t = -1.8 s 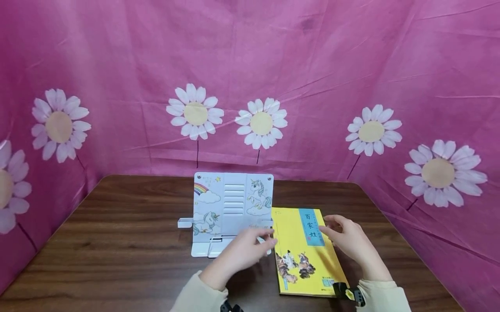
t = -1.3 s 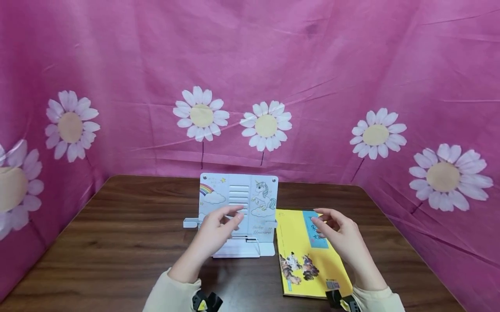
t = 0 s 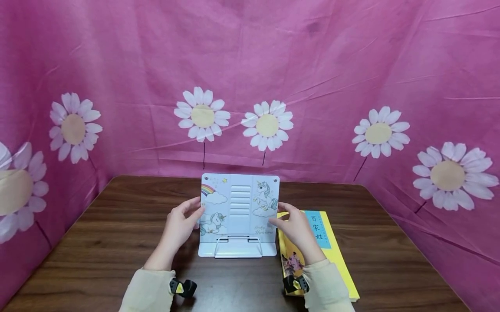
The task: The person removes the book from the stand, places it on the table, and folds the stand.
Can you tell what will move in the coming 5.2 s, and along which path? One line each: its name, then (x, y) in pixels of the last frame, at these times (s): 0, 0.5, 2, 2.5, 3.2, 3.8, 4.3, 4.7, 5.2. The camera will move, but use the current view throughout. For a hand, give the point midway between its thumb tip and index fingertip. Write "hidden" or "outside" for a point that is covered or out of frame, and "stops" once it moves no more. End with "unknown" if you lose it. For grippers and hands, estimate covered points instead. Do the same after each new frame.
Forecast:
white unicorn book stand: (238, 216) (239, 216) (235, 220) (233, 223) (232, 223) (231, 223) (231, 224) stops
left hand: (204, 203) (206, 204) (199, 193) (196, 192) (195, 193) stops
right hand: (278, 213) (278, 216) (275, 215) (273, 223) (271, 221) (267, 227) stops

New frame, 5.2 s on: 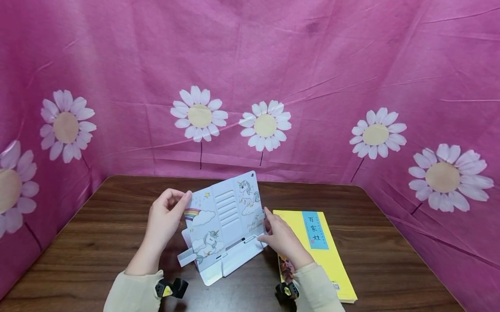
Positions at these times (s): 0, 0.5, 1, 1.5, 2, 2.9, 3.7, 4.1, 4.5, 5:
right hand: (265, 225) (265, 236) (263, 246) (262, 246) (263, 245) (265, 245) (264, 243) (262, 242) (261, 240) (260, 237)

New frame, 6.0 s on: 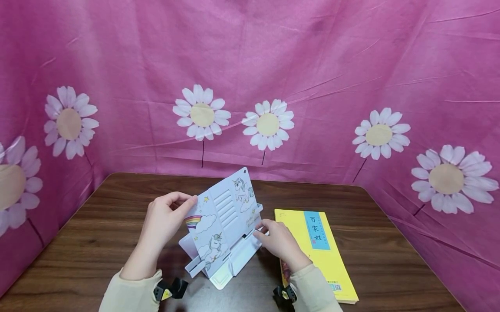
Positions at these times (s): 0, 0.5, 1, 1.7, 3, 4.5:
right hand: (259, 236) (255, 238) (251, 241) (251, 241) (254, 235) (247, 244)

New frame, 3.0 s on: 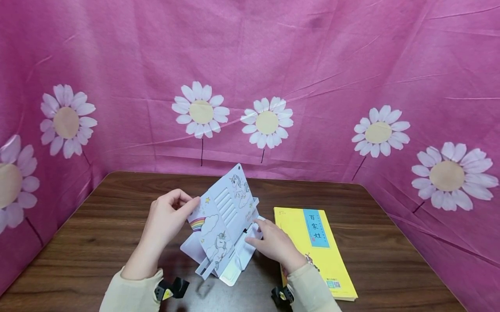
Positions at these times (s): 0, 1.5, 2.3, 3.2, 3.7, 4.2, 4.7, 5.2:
left hand: (199, 204) (199, 205) (201, 209) (203, 210) stops
right hand: (254, 233) (246, 242) (248, 238) (248, 237) (248, 238) (248, 237) (248, 241) (245, 248)

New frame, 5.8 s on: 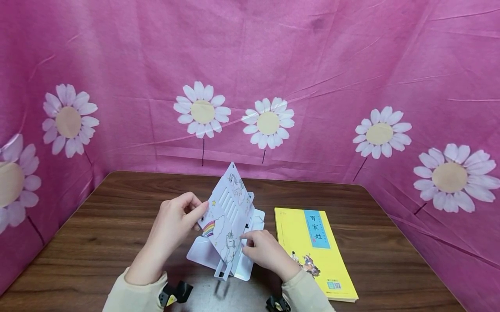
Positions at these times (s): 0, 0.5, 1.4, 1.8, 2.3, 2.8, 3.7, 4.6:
left hand: (208, 211) (212, 213) (220, 217) (221, 218) (222, 217) (218, 217) (220, 218) (238, 217)
right hand: (245, 247) (247, 245) (249, 240) (249, 240) (249, 239) (253, 237) (241, 235) (238, 223)

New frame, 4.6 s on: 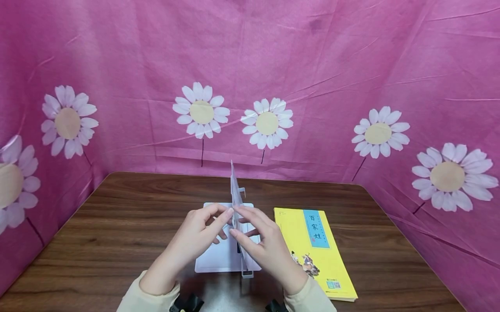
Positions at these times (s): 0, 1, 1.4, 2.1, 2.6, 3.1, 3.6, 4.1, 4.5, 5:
white unicorn book stand: (236, 224) (247, 225) (249, 226) (249, 226) (249, 226) (249, 225) stops
left hand: (237, 217) (231, 228) (228, 233) (229, 243) (234, 226) (243, 213) (246, 213) (252, 217) stops
right hand: (237, 223) (260, 221) (264, 221) (266, 221) (264, 222) (257, 222) (252, 223) stops

